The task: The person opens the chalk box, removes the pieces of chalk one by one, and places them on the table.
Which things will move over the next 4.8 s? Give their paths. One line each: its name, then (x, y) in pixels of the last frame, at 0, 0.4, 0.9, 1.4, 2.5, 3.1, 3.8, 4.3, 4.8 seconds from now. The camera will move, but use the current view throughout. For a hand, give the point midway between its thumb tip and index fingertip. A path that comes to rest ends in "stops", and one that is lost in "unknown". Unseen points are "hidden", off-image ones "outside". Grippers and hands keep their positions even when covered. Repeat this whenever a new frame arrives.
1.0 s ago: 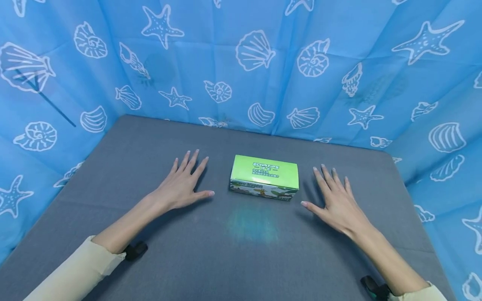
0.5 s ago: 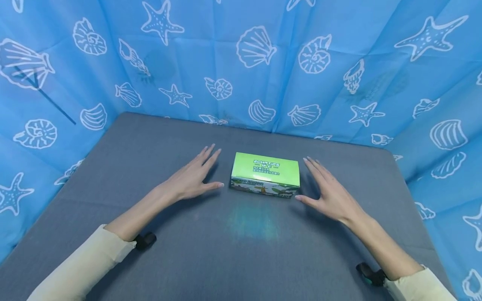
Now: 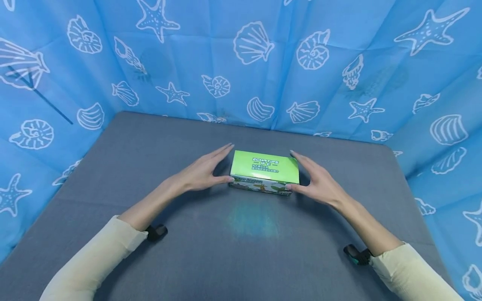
right hand: (294, 169) (291, 169) (290, 171) (291, 169) (297, 164) (307, 163) (305, 160) (300, 166) (300, 167)

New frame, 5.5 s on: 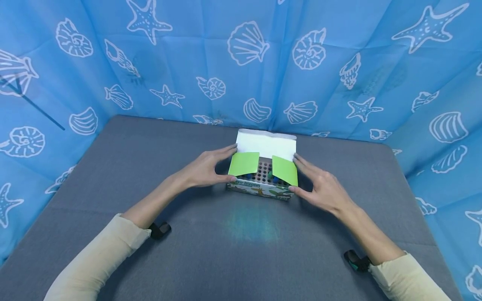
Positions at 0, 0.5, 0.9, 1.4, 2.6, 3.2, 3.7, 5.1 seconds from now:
left hand: (242, 163) (243, 162) (240, 158) (238, 154) (229, 154) (229, 162) (234, 164) (240, 165)
right hand: (297, 173) (298, 172) (304, 169) (309, 167) (319, 171) (317, 178) (311, 181) (291, 168)

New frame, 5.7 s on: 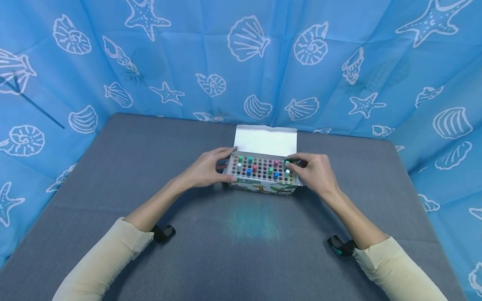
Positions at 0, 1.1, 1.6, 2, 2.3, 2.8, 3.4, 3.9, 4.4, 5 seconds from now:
green chalk stick: (287, 165) (289, 159) (283, 167) (274, 176) (266, 185) (252, 201) (242, 214) (243, 217) (236, 217) (236, 217)
right hand: (290, 163) (297, 149) (294, 153) (283, 162) (274, 170) (259, 186) (250, 198) (249, 202) (250, 203) (256, 197)

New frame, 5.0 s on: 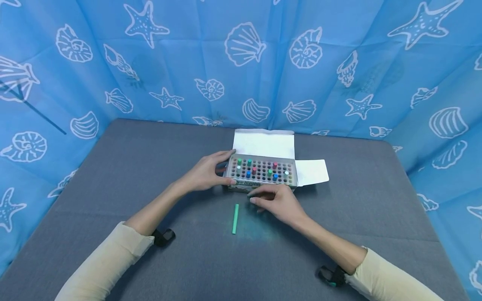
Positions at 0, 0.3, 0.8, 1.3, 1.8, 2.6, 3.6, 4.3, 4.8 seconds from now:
right hand: (255, 199) (262, 191) (274, 180) (286, 170) (294, 168) (290, 174) (291, 167) (294, 159) (287, 162)

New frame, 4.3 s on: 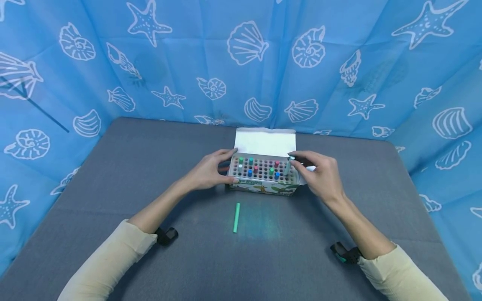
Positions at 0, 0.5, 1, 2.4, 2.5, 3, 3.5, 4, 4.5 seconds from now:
white chalk stick: (288, 166) (283, 171) (266, 186) (245, 216) (245, 216) (240, 218) stops
right hand: (295, 159) (289, 161) (273, 175) (251, 202) (251, 202) (251, 204) (253, 202) (265, 191) (274, 178)

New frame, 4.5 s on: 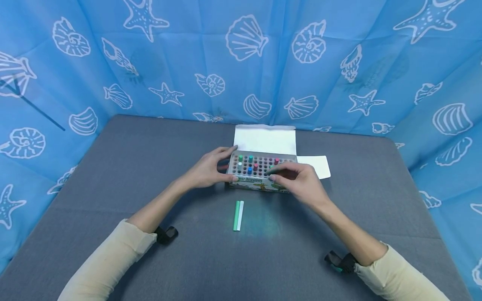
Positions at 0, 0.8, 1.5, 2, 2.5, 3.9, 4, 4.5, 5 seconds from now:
red chalk stick: (276, 161) (276, 161) (277, 162) (277, 162) (278, 160) (272, 171) (270, 174) (260, 192) (253, 204)
right hand: (274, 176) (286, 158) (283, 160) (280, 161) (282, 158) (281, 158) (278, 161) (268, 177) (259, 189)

